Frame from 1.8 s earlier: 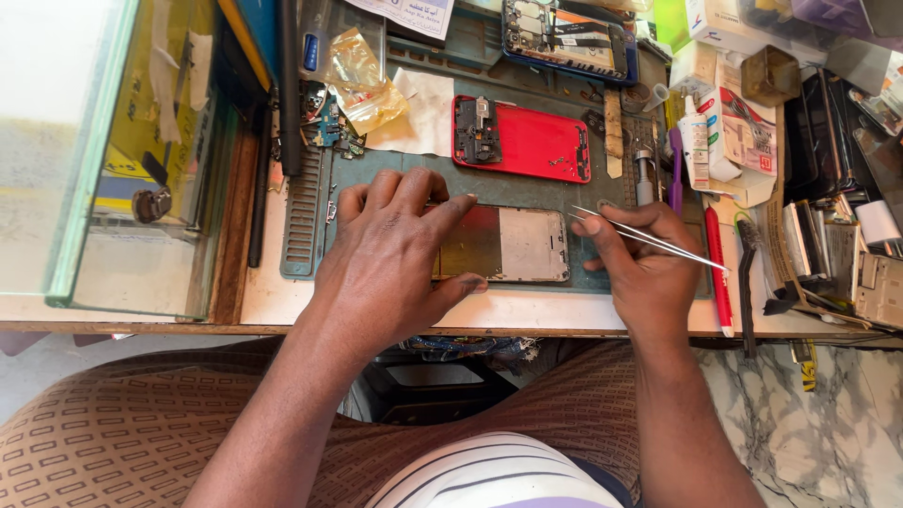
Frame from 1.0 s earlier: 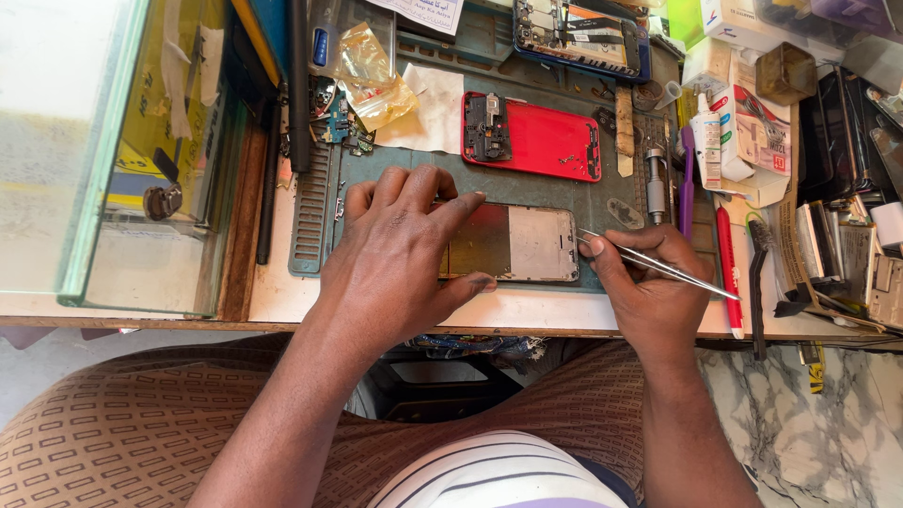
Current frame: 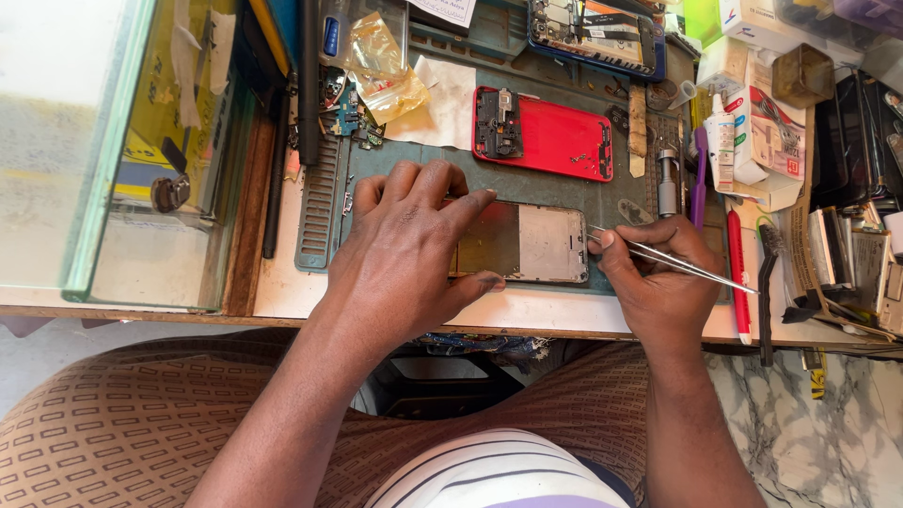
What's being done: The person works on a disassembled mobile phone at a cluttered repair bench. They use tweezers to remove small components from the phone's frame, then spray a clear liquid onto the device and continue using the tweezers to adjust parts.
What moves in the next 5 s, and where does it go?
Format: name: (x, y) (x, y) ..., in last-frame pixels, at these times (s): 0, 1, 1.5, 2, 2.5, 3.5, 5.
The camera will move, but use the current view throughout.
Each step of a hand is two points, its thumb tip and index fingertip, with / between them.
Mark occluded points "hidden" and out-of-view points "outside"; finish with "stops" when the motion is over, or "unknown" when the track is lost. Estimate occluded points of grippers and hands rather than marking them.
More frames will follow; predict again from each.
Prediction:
metal tweezers: (673, 260) (666, 233) (668, 233) (663, 232) (660, 223) (595, 214) (581, 213)
left hand: (497, 293)/(486, 194) (493, 296)/(485, 195) (496, 292)/(485, 192) (494, 294)/(486, 194) (492, 295)/(485, 194) (451, 302)/(429, 174) (461, 298)/(442, 191)
right hand: (608, 233)/(624, 233) (597, 215)/(619, 214) (606, 210)/(622, 212) (596, 210)/(615, 212) (589, 207)/(610, 209) (536, 204)/(543, 188) (516, 196)/(525, 192)

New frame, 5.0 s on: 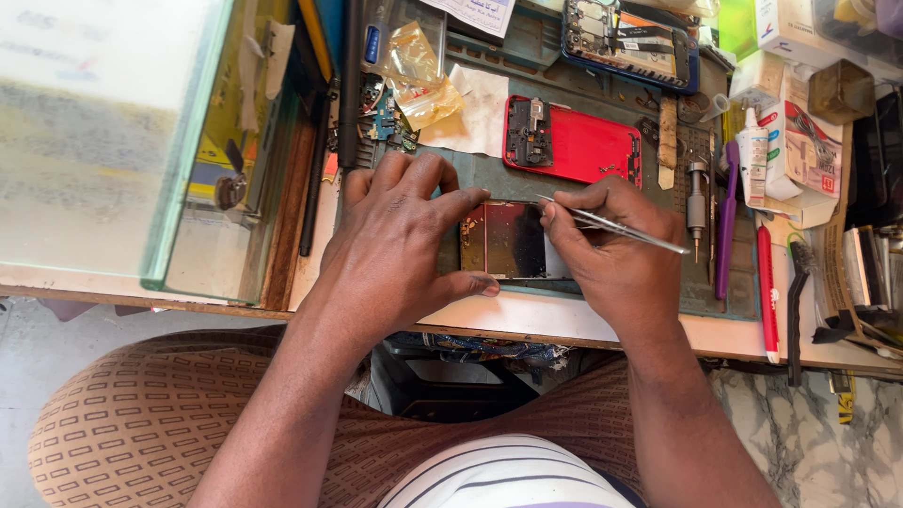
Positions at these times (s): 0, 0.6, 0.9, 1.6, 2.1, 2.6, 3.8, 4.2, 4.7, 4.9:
metal tweezers: (614, 226) (683, 229) (687, 228) (594, 220) (579, 220) (634, 252) (549, 214) (550, 217) (543, 188) (547, 192)
left hand: (491, 303)/(477, 199) (494, 300)/(482, 198) (492, 299)/(483, 197) (485, 308)/(462, 191) (483, 300)/(462, 198) (510, 241)/(492, 238) (462, 290)/(428, 214) (471, 289)/(430, 211) (469, 289)/(427, 226) (470, 287)/(427, 227)
right hand: (550, 206)/(558, 202) (618, 208)/(630, 210) (625, 208)/(636, 209) (533, 209)/(541, 199) (514, 208)/(522, 200) (580, 239)/(596, 225) (488, 221)/(494, 208) (487, 224)/(492, 214) (486, 200)/(489, 191) (488, 202)/(491, 193)

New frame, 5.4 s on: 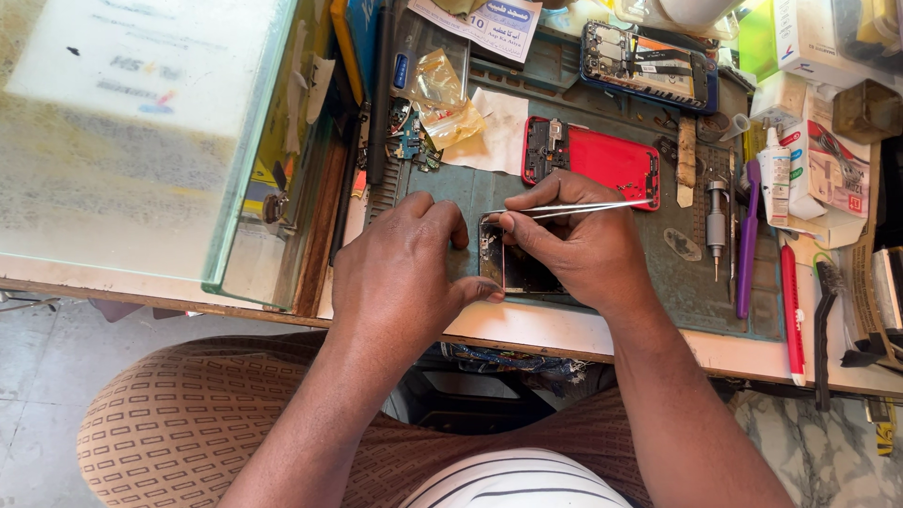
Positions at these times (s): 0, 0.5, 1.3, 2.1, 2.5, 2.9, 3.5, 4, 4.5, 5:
metal tweezers: (570, 209) (576, 214) (590, 222) (577, 214) (571, 214) (577, 216) (592, 223) stops
left hand: (493, 302)/(455, 243) (492, 300)/(453, 240) (487, 301)/(479, 207) (487, 293)/(476, 239) (486, 297)/(476, 236) (488, 296)/(479, 228) (489, 213)/(485, 208) (477, 213)/(477, 210) (492, 214)/(479, 203) (472, 180)/(467, 184)
right hand: (510, 218)/(513, 207) (512, 212)/(520, 205) (523, 212)/(532, 208) (514, 214)/(524, 205) (508, 214)/(519, 205) (517, 213)/(526, 204) (530, 206)/(540, 196) (528, 205)/(540, 192) (526, 206)/(540, 184) (531, 203)/(545, 182)

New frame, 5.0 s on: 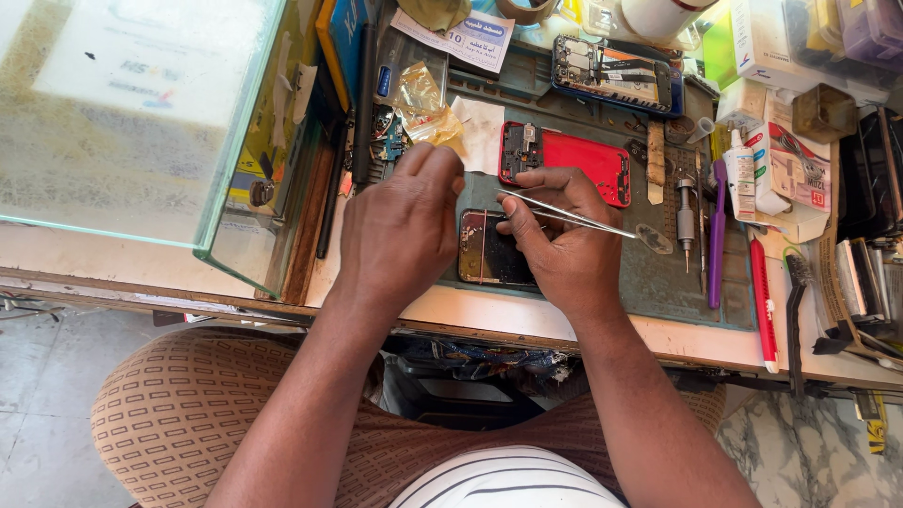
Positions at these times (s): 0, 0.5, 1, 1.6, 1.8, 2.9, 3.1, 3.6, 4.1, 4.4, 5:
metal tweezers: (566, 216) (597, 233) (745, 259) (691, 327) (687, 329) (690, 319) (683, 318) (685, 322) (686, 325) (678, 320) (702, 307)
left hand: (452, 181)/(448, 185) (314, 133)/(300, 116) (527, 262)/(528, 217) (538, 292)/(527, 206) stops
right hand: (508, 201)/(521, 182) (541, 202)/(555, 189) (698, 235)/(705, 219) (645, 297)/(651, 285) (641, 297)/(646, 283) (639, 288)/(642, 273) (637, 287)/(639, 268) (636, 290)/(640, 277) (638, 289)/(642, 274) (635, 288)/(640, 270) (654, 279)/(656, 262)

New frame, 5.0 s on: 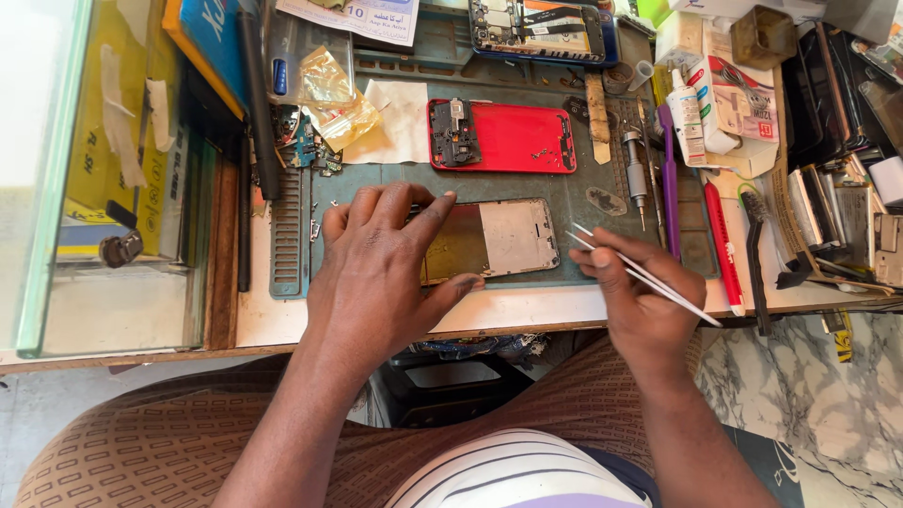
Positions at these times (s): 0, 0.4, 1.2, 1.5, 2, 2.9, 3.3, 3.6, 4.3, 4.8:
metal tweezers: (643, 275) (644, 276) (649, 277) (644, 272) (641, 267) (558, 291) (515, 299) (508, 309) (510, 302) (590, 214)
left hand: (472, 290)/(445, 195) (445, 294)/(416, 201) (425, 264)/(433, 201) (423, 266)/(433, 201) (425, 266)/(432, 203) (414, 269)/(416, 209) (403, 270)/(409, 210) (404, 271)/(411, 209) (405, 269)/(409, 207) (405, 262)/(408, 199)
right hand: (591, 253)/(593, 232) (602, 264)/(601, 243) (598, 287)/(600, 270) (595, 283)/(600, 271) (594, 284)/(598, 271) (506, 299)/(514, 282) (463, 308)/(469, 289) (454, 313)/(462, 294) (455, 305)/(464, 289) (530, 209)/(544, 190)

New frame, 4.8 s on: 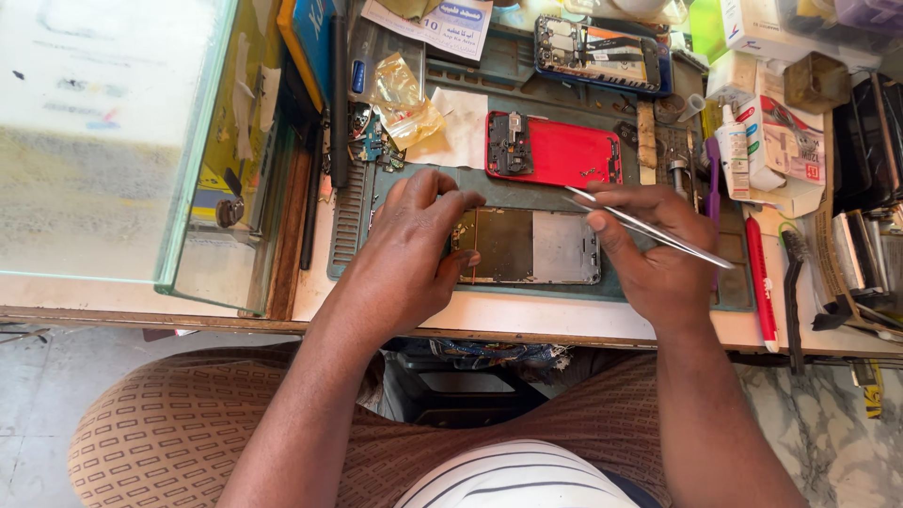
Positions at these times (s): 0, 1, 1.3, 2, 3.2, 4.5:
metal tweezers: (649, 230) (560, 218) (558, 219) (541, 222) (544, 216) (537, 220)
left hand: (468, 257)/(480, 197) (474, 301)/(455, 207) (472, 302)/(454, 208) (469, 303)/(452, 214) stops
right hand: (591, 219)/(605, 204) (510, 219)/(511, 203) (507, 221)/(509, 205) (494, 231)/(488, 204) (492, 225)/(486, 201) (489, 227)/(479, 203)

